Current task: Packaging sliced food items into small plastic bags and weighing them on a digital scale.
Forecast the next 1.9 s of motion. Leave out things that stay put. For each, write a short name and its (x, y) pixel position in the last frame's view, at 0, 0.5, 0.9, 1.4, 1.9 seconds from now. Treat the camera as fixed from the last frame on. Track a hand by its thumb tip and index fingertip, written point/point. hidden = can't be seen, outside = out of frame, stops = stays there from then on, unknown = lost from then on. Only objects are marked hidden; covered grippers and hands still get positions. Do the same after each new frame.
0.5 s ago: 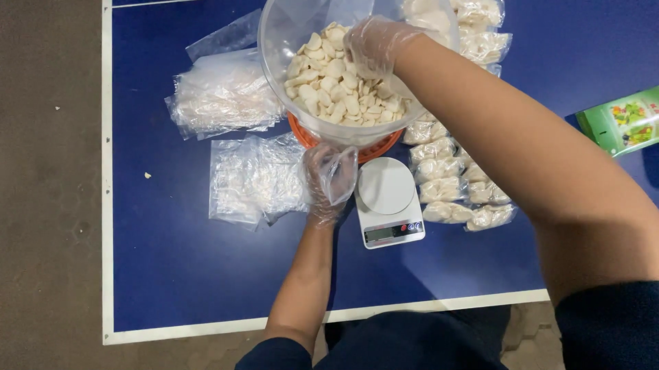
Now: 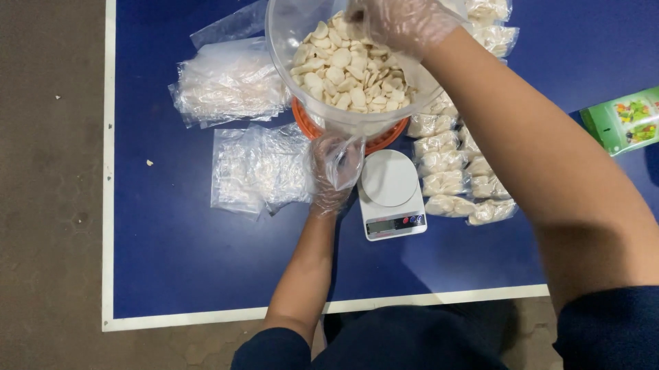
small clear plastic bag: (345, 164) (349, 169) (335, 161) stops
pale oval food slice: hidden (358, 162) (334, 159) (331, 156) (332, 154)
left hand: (353, 142)/(337, 137) (371, 156)/(341, 137) (346, 142)/(330, 136) (342, 143)/(324, 131) (335, 140)/(327, 132)
right hand: (354, 17)/(349, 25) (373, 169)/(372, 158) unknown

